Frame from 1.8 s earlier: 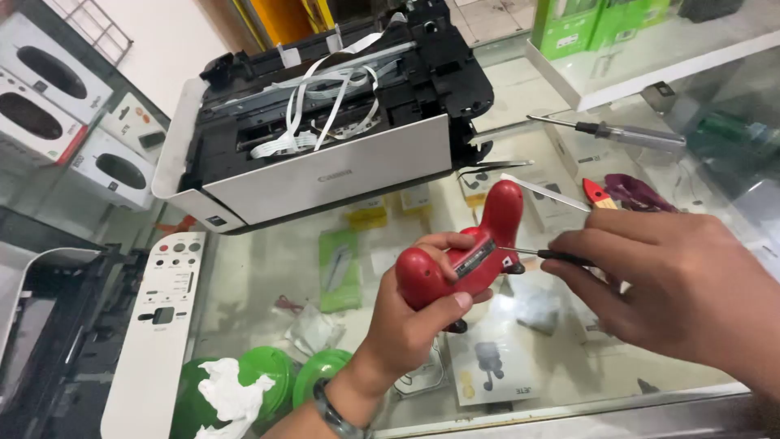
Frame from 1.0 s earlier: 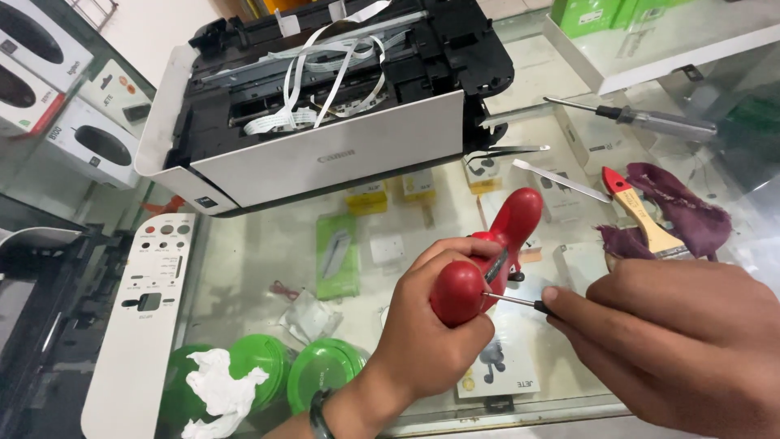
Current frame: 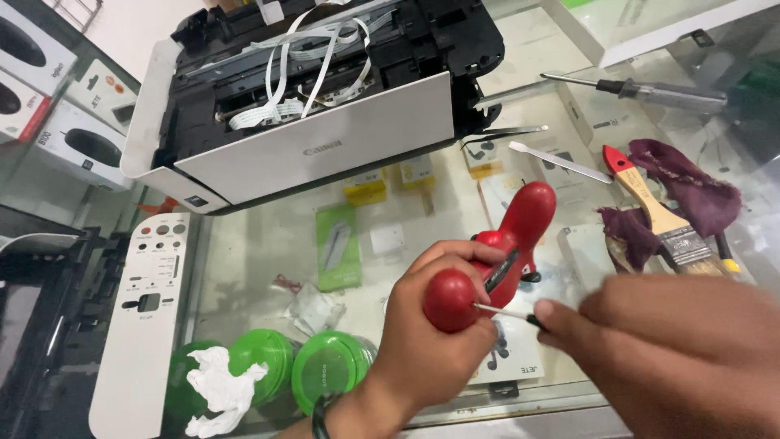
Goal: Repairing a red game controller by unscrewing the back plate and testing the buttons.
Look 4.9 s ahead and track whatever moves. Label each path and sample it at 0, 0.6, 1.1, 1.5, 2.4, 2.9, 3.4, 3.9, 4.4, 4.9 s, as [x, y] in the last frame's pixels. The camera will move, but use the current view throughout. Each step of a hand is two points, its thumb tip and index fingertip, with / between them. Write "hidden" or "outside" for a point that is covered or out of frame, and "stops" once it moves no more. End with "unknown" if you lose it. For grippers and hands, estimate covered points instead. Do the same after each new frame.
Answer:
red game controller: [500, 261] [502, 306] [468, 337] [461, 337] [458, 329] [454, 322] [412, 280] [379, 261] [423, 256] [464, 175]
small black screwdriver with pink cap: [536, 320] [564, 177] [574, 232] [538, 281] [549, 294] [547, 298] [610, 88] [546, 176] hidden hidden
left hand: [479, 316]/[486, 308] [364, 250]/[467, 213] [495, 292]/[504, 237] [501, 293]/[499, 246] [493, 293]/[483, 250] [482, 296]/[473, 258] [425, 229]/[415, 202] [404, 219]/[379, 165] [467, 270]/[417, 168] [318, 176]/[339, 154]
right hand: [547, 330]/[529, 301] [511, 242]/[530, 212] [571, 248]/[570, 228] [548, 290]/[548, 269] [569, 315]/[544, 271] [560, 311]/[551, 283] [650, 105]/[634, 119] [543, 182]/[543, 175] [512, 175]/[487, 168] [540, 164]/[509, 114]

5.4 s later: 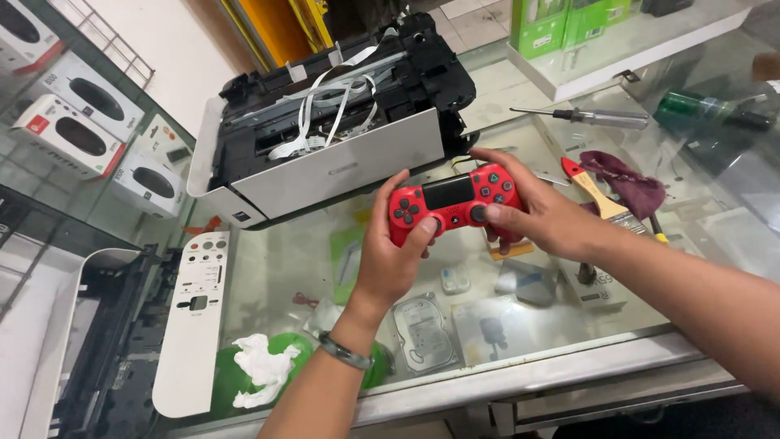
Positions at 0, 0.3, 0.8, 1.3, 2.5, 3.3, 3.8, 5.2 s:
red game controller: [453, 202] [457, 204] [456, 206] [458, 204] [474, 245] [479, 256] [480, 265] [488, 300]
left hand: [433, 219]/[406, 171] [440, 219]/[411, 175] [437, 212]/[416, 188] [443, 221]/[410, 180] [442, 258]/[428, 213] [441, 282]/[435, 244] [442, 294]/[436, 256] [450, 331]/[439, 286]
right hand: [491, 212]/[474, 152] [480, 216]/[470, 159] [477, 204]/[467, 171] [482, 214]/[471, 156] [508, 248]/[491, 177] [525, 258]/[499, 199] [529, 272]/[500, 208] [541, 317]/[530, 264]

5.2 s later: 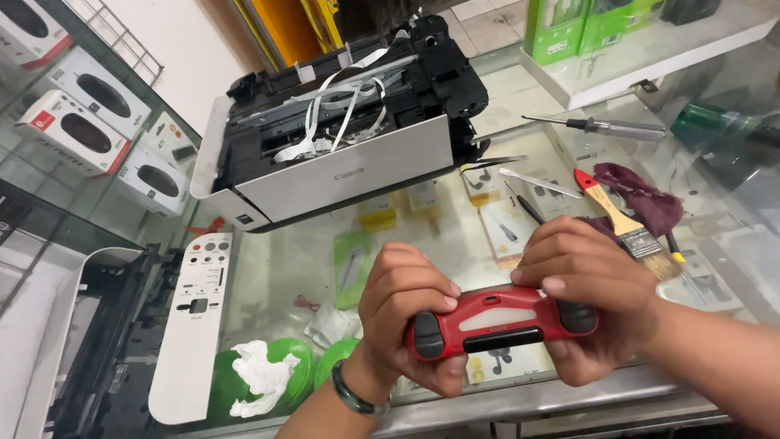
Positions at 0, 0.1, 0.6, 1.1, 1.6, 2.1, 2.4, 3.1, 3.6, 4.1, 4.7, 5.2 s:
red game controller: [500, 322] [498, 320] [489, 296] [483, 283] [485, 275] [479, 266] [477, 249] [465, 233] [472, 236] [464, 230] [466, 227] [463, 221]
left hand: [460, 354]/[449, 305] [461, 349]/[448, 302] [429, 347]/[407, 299] [411, 336]/[408, 282] [409, 324]/[410, 264] [411, 312]/[406, 249] [403, 277]/[362, 198] [382, 221]/[383, 201] [424, 231]/[432, 196] [406, 222]/[412, 189] [433, 222]/[416, 202] [451, 237]/[424, 191]
right hand: [555, 341]/[545, 285] [554, 337]/[542, 281] [569, 344]/[575, 285] [560, 324]/[575, 268] [549, 314]/[594, 240] [526, 302]/[548, 224] [535, 261]/[559, 164] [488, 221]/[483, 173] [491, 216]/[480, 182] [495, 225]/[476, 186] [520, 178]/[483, 193] [490, 232]/[472, 180]

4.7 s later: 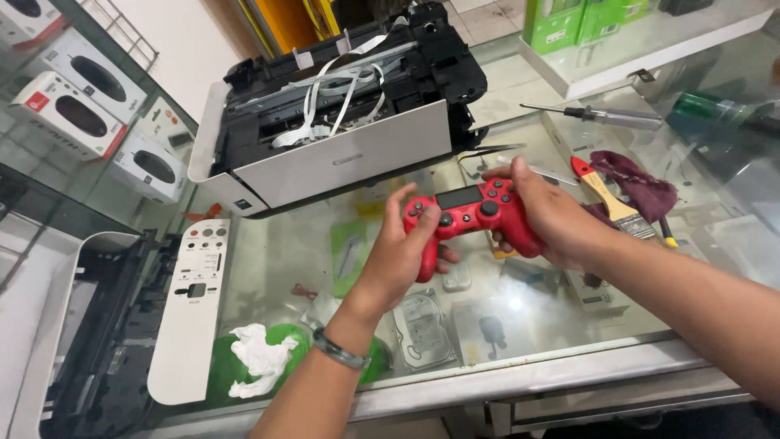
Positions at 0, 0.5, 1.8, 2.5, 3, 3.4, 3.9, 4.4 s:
red game controller: [464, 212] [462, 206] [474, 216] [475, 224] [474, 226] [464, 224] [477, 229] [479, 235]
left hand: [432, 206]/[415, 188] [450, 221]/[424, 176] [449, 233]/[442, 196] [442, 228]/[446, 201] [443, 228]/[444, 198] [426, 220]/[429, 194] [445, 233]/[443, 198] [445, 240]/[446, 208]
right hand: [518, 164]/[481, 179] [489, 216]/[471, 165] [504, 201]/[483, 172] [501, 208]/[483, 179] [504, 211]/[484, 188] [508, 209]/[471, 181] [507, 208]/[485, 186] [511, 213]/[490, 191]

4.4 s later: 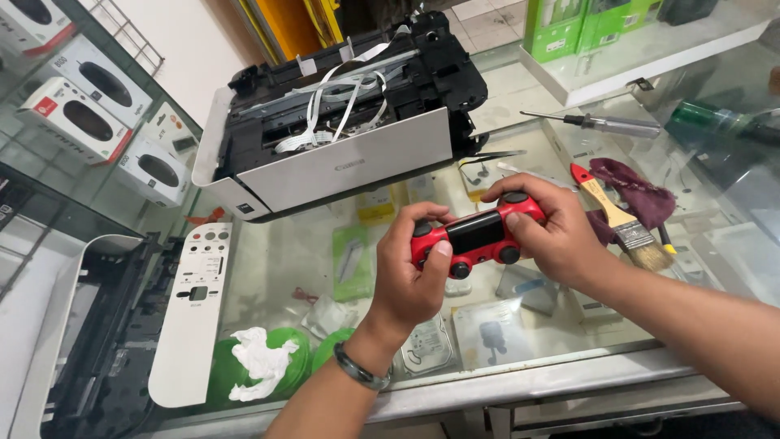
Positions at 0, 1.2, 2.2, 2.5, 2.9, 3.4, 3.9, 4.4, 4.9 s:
red game controller: [477, 238] [419, 199] [430, 239] [427, 211] [435, 209] [431, 204] [438, 207] [440, 206] [478, 226]
maroon cloth: [634, 194] [668, 97] [454, 199] [471, 192] [468, 207] [488, 190] [549, 152] [489, 193] [535, 163]
left hand: [442, 242]/[444, 211] [376, 199]/[391, 198] [410, 215]/[428, 213] [384, 206]/[417, 204] [399, 206]/[417, 202] [377, 197]/[409, 208] [379, 203]/[405, 210] [382, 203]/[412, 201] [449, 230]/[435, 220]
right hand: [508, 217]/[488, 196] [731, 41]/[718, 62] [453, 243]/[448, 195] [449, 267]/[439, 238] [476, 199]/[476, 169] [453, 230]/[439, 228] [606, 132]/[576, 102] [500, 182]/[484, 163] [546, 150]/[537, 199]

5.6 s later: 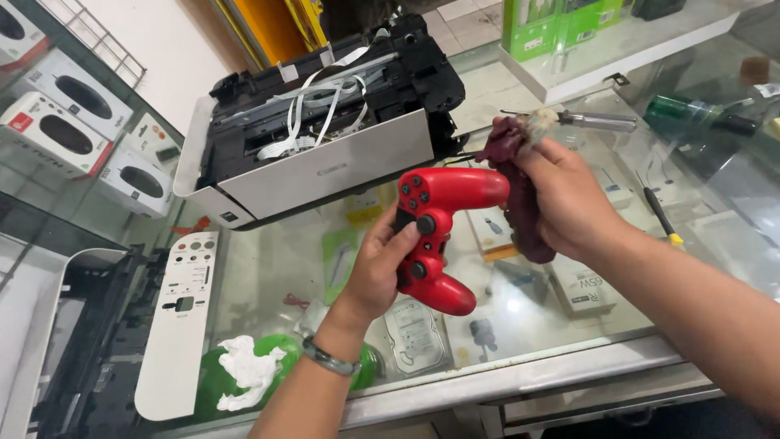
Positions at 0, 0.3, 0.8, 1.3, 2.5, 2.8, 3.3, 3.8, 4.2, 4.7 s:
red game controller: [433, 238] [450, 235] [473, 235] [447, 234] [423, 223] [412, 221] [423, 236] [422, 238] [437, 242] [421, 229]
maroon cloth: [518, 177] [509, 179] [489, 207] [494, 240] [541, 195] [517, 201] [493, 199] [439, 243] [467, 234] [452, 231]
left hand: [417, 226]/[432, 205] [435, 227]/[445, 203] [467, 267]/[454, 224] [457, 260]/[440, 215] [421, 227]/[402, 210] [395, 209]/[432, 202] [415, 224]/[443, 213] [391, 205]/[440, 205] [414, 212]/[450, 214] [407, 195]/[439, 196]
right hand: [511, 142]/[501, 152] [506, 157]/[490, 142] [514, 161]/[455, 185] [501, 201]/[458, 195] [539, 137]/[530, 142] [514, 182]/[507, 169] [498, 176]/[492, 148] [451, 258]/[424, 259] [465, 222]/[446, 220] [456, 227]/[442, 226]

